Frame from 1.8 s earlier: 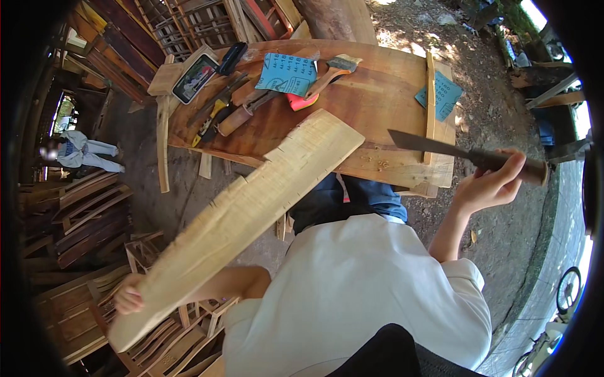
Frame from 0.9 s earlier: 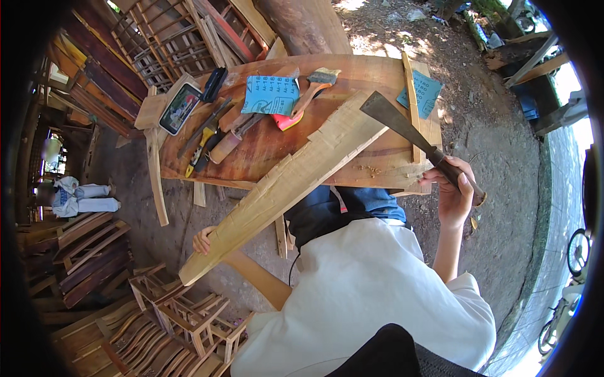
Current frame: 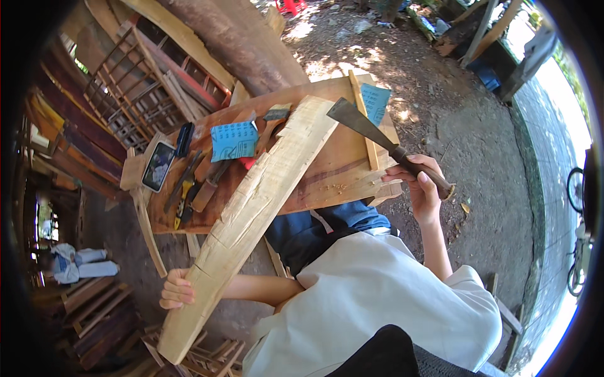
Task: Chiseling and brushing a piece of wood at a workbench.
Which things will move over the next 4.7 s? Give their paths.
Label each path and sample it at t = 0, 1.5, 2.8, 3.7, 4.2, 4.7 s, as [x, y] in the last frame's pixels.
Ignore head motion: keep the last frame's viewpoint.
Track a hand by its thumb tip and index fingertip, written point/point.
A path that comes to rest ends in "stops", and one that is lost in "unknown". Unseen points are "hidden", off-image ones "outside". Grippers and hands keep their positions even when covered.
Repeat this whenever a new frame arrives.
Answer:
long pale wooden plank: [251, 213] [278, 207] [283, 200] stops
wide chisel with wooden handle: [392, 148] [357, 191] [332, 179] [326, 180] [340, 169] [339, 163]
left hand: [171, 310]/[181, 304] [203, 327]/[215, 312] [314, 156]/[301, 126] stops
right hand: [423, 176]/[410, 156] [373, 226]/[361, 210] [335, 208]/[340, 174] [324, 201]/[330, 172] [353, 201]/[351, 170] [347, 194]/[349, 162]

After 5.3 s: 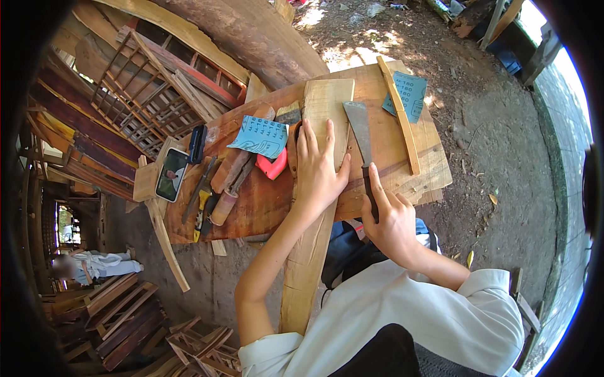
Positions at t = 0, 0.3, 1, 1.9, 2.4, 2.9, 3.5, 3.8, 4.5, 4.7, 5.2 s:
long pale wooden plank: [314, 205] [315, 208] hidden [320, 210] [319, 209] [322, 205] [329, 211] [329, 211] [230, 343] [126, 313] [280, 109]
wide chisel with wooden handle: [366, 166] [361, 164] [355, 161] [359, 157] [353, 158] [358, 148] [375, 141] [372, 144] [422, 173] [422, 157] [399, 163]
right hand: [370, 201]/[375, 166] [367, 198]/[371, 164] [356, 189]/[365, 157] [358, 187]/[368, 153] [358, 184]/[363, 152] [360, 179]/[366, 145] [383, 167]/[375, 160] [381, 164]/[379, 171] [423, 198]/[412, 165] [423, 162]/[426, 143] [370, 150]/[394, 121]

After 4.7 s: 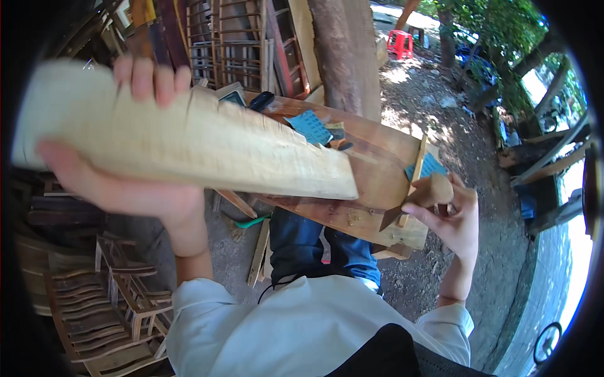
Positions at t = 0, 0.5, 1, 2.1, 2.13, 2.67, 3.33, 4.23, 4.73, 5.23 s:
long pale wooden plank: [193, 137] [362, 117] [360, 153] [348, 139] [348, 141] [361, 150] [358, 146] [349, 136] [340, 132] [348, 138]
wide chisel with wooden handle: [415, 200] [402, 188] [378, 176] [373, 188] [374, 186] [378, 180] [380, 186] [371, 180] [384, 186] [374, 172]
left hand: [50, 159]/[124, 72] [439, 58]/[415, 6] [390, 100]/[371, 56] [322, 92]/[337, 49] [320, 93]/[335, 48] [351, 100]/[354, 56] [342, 91]/[357, 54] [343, 96]/[337, 49] [348, 103]/[326, 47] [354, 98]/[333, 43]
right hand: [414, 203]/[422, 193] [390, 170]/[411, 164] [355, 160]/[383, 131] [347, 173]/[383, 152] [350, 173]/[388, 151] [364, 164]/[388, 148] [341, 170]/[380, 157] [342, 177]/[377, 163] [351, 179]/[386, 166] [341, 167]/[378, 155]

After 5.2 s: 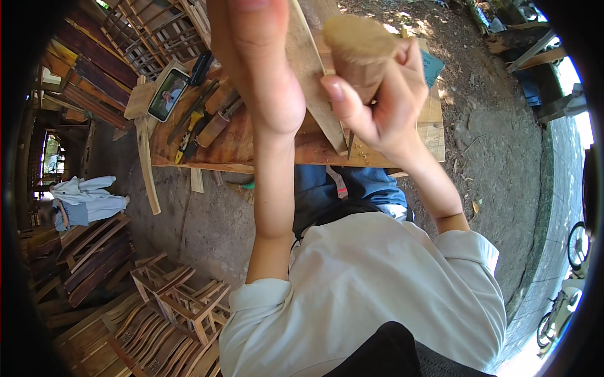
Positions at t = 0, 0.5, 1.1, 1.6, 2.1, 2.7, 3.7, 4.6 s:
long pale wooden plank: [304, 57] [290, 54] [297, 50] [297, 53] [294, 54] [308, 66] [280, 33] [296, 60]
wide chisel with wooden handle: [357, 90] [368, 99] [351, 83] [371, 100] [367, 103] [374, 106] [374, 127] [365, 107]
left hand: outside outside [204, 17]/outside [192, 2]/outside outside outside outside outside
right hand: [303, 99]/[354, 63] [310, 105]/[360, 64] [320, 82]/[348, 49] [304, 111]/[353, 64] [319, 111]/[360, 77] [316, 109]/[365, 77] [358, 118]/[377, 102] [352, 53]/[378, 57]

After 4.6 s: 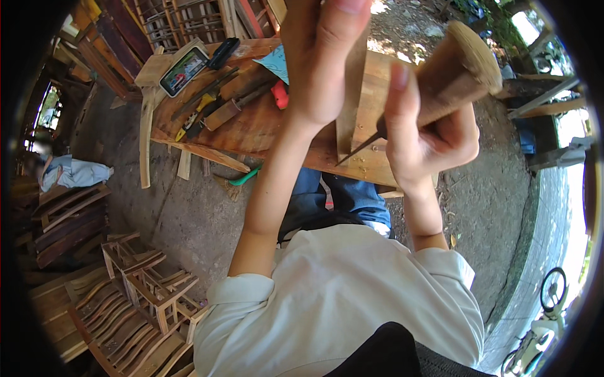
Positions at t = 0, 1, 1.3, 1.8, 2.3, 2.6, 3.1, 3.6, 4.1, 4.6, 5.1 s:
long pale wooden plank: [353, 66] [348, 60] [358, 70] [362, 66] [364, 70] [361, 73] [350, 75] [349, 67] [346, 57] [352, 56] [355, 57]
wide chisel with wooden handle: [392, 121] [403, 115] [388, 106] [409, 133] [396, 124] [395, 131] [380, 130] [381, 118] [388, 115] [385, 109] [372, 114]
right hand: [393, 74]/[410, 82] [375, 79]/[407, 94] [368, 80]/[395, 92] [369, 102]/[403, 105] [354, 110]/[393, 103] [355, 114]/[393, 106] [347, 118]/[382, 107] [347, 110]/[380, 90] [344, 118]/[379, 90] [345, 114]/[371, 87] [341, 125]/[365, 96]

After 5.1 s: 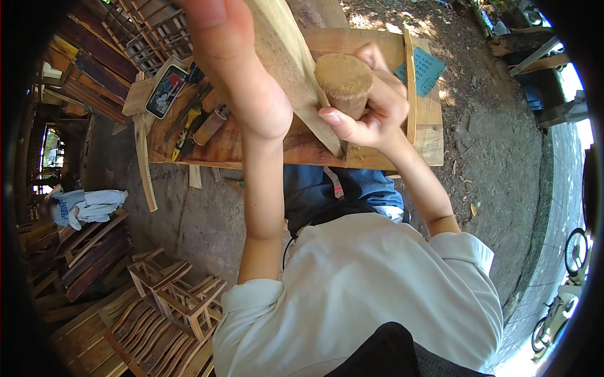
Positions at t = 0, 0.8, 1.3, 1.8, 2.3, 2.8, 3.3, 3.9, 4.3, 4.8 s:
long pale wooden plank: [285, 52] [277, 63] [285, 66] [291, 54] [275, 58] [279, 63] [270, 71] [280, 66] [289, 75] [202, 53]
wide chisel with wooden handle: [345, 102] [376, 115] [362, 117] [342, 108] [381, 95] [353, 93] [343, 97] [334, 107] [366, 137] [413, 134]
left hand: [177, 3]/outside [177, 13]/outside [133, 17]/outside outside [153, 42]/outside [142, 54]/outside unknown
right hand: [311, 122]/[334, 83] [321, 108]/[362, 94] [331, 110]/[364, 97] [317, 113]/[350, 89] [328, 102]/[351, 79] [326, 110]/[350, 82] [312, 112]/[338, 77] [307, 129]/[324, 80] [303, 148]/[331, 104] [422, 142]/[427, 110]

